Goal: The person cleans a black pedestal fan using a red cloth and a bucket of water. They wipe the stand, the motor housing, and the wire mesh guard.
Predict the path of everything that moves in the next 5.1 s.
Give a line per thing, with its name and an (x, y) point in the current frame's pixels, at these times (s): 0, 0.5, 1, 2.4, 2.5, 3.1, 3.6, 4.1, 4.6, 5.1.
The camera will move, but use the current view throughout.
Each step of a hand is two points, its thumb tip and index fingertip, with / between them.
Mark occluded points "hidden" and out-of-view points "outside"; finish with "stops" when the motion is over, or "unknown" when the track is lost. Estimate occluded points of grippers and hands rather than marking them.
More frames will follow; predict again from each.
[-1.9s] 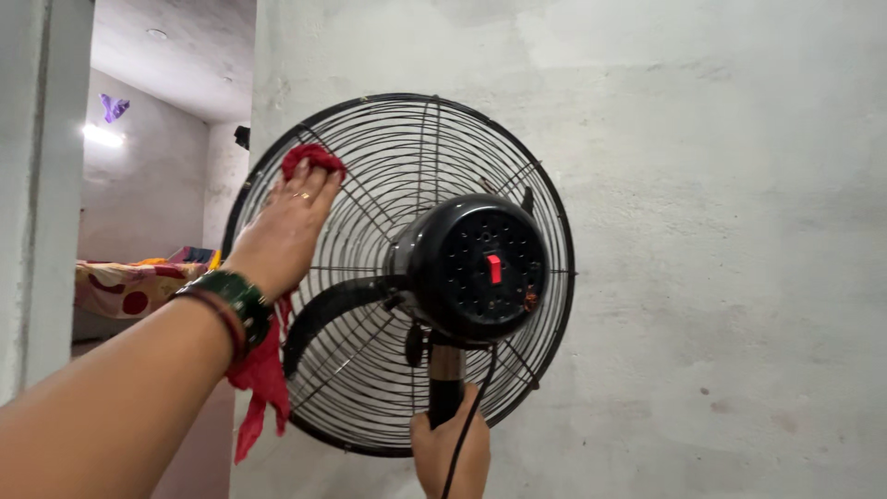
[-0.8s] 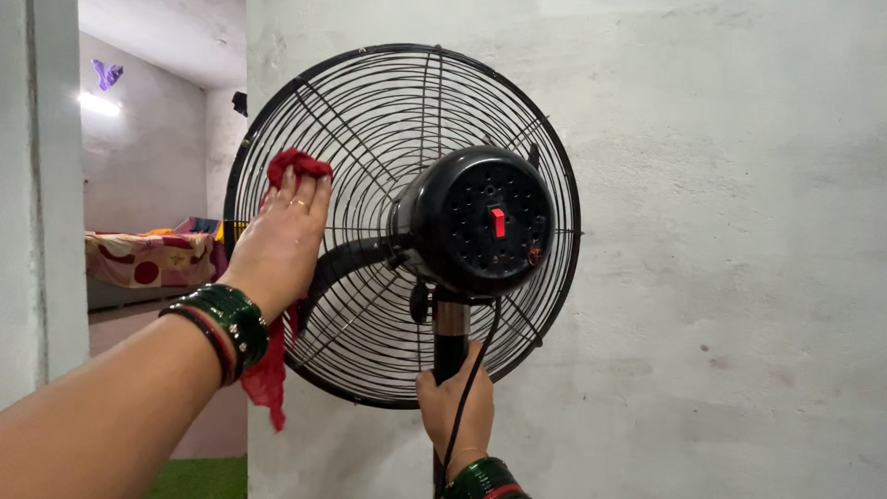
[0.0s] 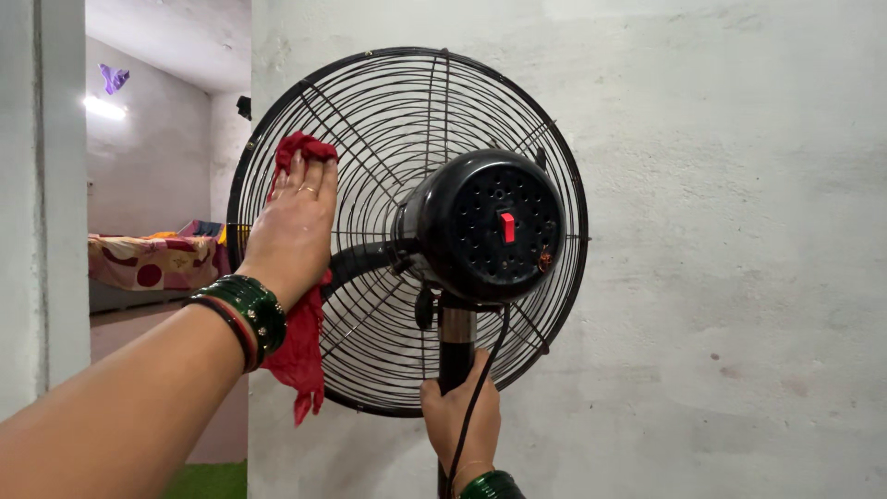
red cloth: (299, 333) (321, 112) (287, 349) (362, 328) (375, 328) (361, 319) (359, 324) (319, 306) (323, 321) (309, 281)
left hand: (314, 221)/(325, 161) (320, 172)/(346, 115) (306, 242)/(326, 188) (379, 213)/(406, 161) (380, 221)/(400, 166) (356, 223)/(361, 214) (358, 241)/(371, 221) (318, 202)/(336, 149) (313, 244)/(331, 199) (263, 218)/(267, 244)

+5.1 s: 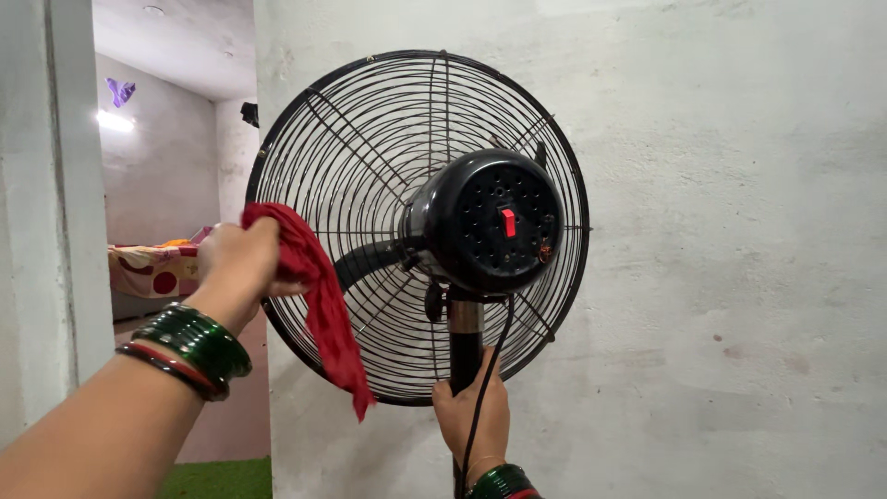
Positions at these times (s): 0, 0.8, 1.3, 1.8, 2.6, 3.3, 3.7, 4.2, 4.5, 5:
red cloth: (316, 284) (337, 310) (308, 236) (306, 254) (339, 280) (349, 317) (356, 293) (354, 213) (378, 273) (342, 235)
left hand: (268, 225)/(273, 250) (288, 251)/(304, 249) (338, 287)/(336, 249) (295, 310)/(307, 263) (337, 353)/(345, 291) (338, 340)/(343, 318) (304, 291)/(285, 250) (290, 220)/(277, 236) stops
right hand: (444, 385)/(472, 357) (446, 388)/(474, 360) (448, 389)/(476, 359) (450, 385)/(477, 357) (452, 382)/(481, 356) (377, 387)/(350, 318) (374, 295)/(353, 267) (359, 254)/(345, 224) (390, 314)/(379, 305) (348, 310)/(323, 245)

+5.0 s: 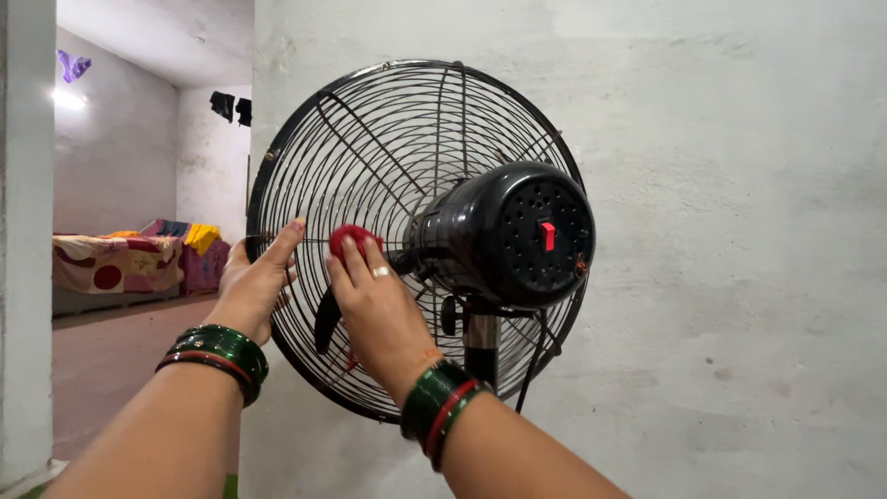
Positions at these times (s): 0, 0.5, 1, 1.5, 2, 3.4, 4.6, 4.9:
red cloth: (352, 241) (334, 236) (367, 316) (328, 286) (412, 313) (429, 360) (410, 344) (424, 371)
left hand: (300, 225)/(281, 241) (300, 225)/(277, 241) (304, 226)/(280, 236) (301, 226)/(282, 238) (308, 236)/(236, 245) (375, 331)/(270, 348) (368, 332)/(262, 344) (365, 332)/(265, 343)
right hand: (353, 321)/(333, 251) (345, 285)/(327, 261) (384, 394)/(357, 335) (334, 348)/(310, 299) (419, 359)/(401, 313) (415, 399)/(448, 342) (374, 397)/(404, 343) (399, 388)/(445, 349)

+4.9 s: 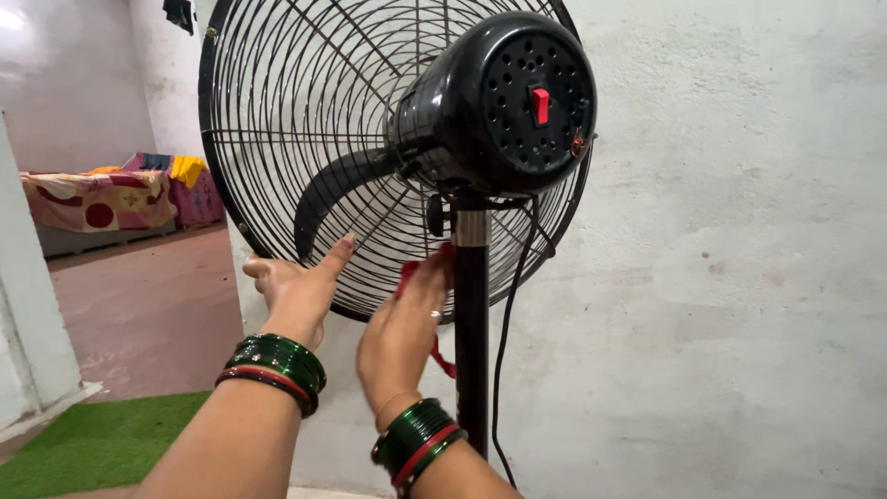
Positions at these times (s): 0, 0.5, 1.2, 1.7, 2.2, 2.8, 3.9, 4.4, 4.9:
red cloth: (414, 277) (425, 283) (431, 291) (379, 277) (390, 283) (399, 287) outside outside outside
black pedestal fan: (424, 125) (425, 126) (427, 125) (428, 131) (428, 134) (433, 143) (422, 155) stops
left hand: (352, 244)/(250, 262) (352, 245)/(251, 265) (353, 247)/(258, 268) (357, 249)/(260, 269) (357, 253)/(261, 274) (357, 247)/(255, 270) outside outside outside
right hand: (391, 295)/(435, 254) (413, 315)/(444, 266) (418, 326)/(442, 277) (380, 337)/(379, 276) (372, 344)/(386, 284) (406, 320)/(400, 270) outside outside outside

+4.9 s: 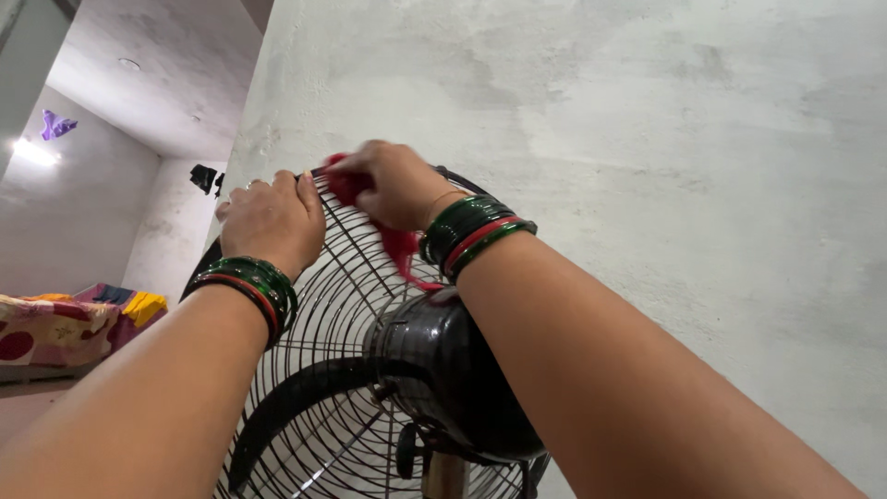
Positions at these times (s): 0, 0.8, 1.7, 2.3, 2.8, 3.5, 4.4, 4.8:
red cloth: (355, 191) (377, 224) (406, 241) (412, 247) (393, 254) (397, 259) (408, 251) (415, 249)
right hand: (369, 201)/(345, 176) (378, 218)/(374, 185) (415, 208)/(432, 192) (423, 223)/(440, 210) (393, 248)/(399, 233) (400, 247)/(408, 244) (403, 228)/(405, 224) (412, 227)/(422, 226)

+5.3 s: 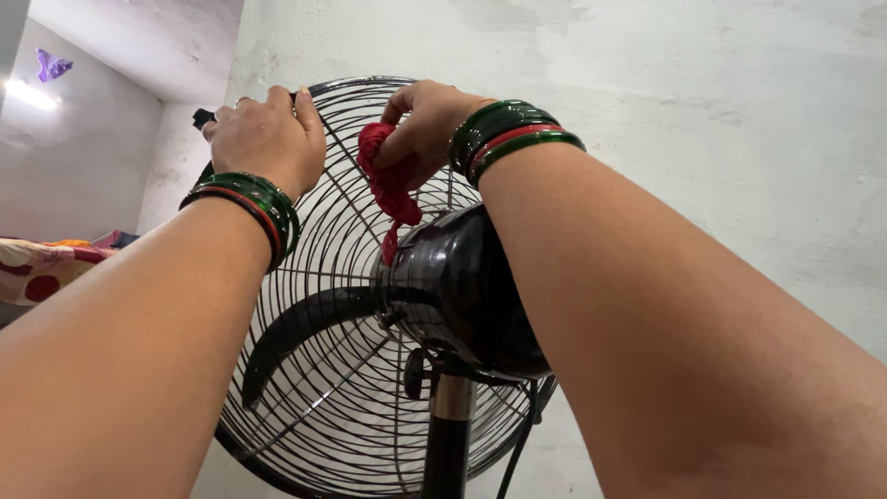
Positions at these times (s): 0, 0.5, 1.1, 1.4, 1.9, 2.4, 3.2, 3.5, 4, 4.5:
red cloth: (387, 169) (381, 174) (378, 171) (418, 166) (384, 99) (413, 153) (426, 156) (370, 82) (393, 80) (434, 163)
right hand: (379, 162)/(386, 137) (375, 163)/(377, 136) (377, 160)/(382, 135) (419, 117)/(444, 105) (390, 130)/(369, 100) (423, 132)/(421, 107) (429, 138)/(440, 106) (395, 142)/(367, 97) (406, 134)/(396, 101) (451, 99)/(471, 96)

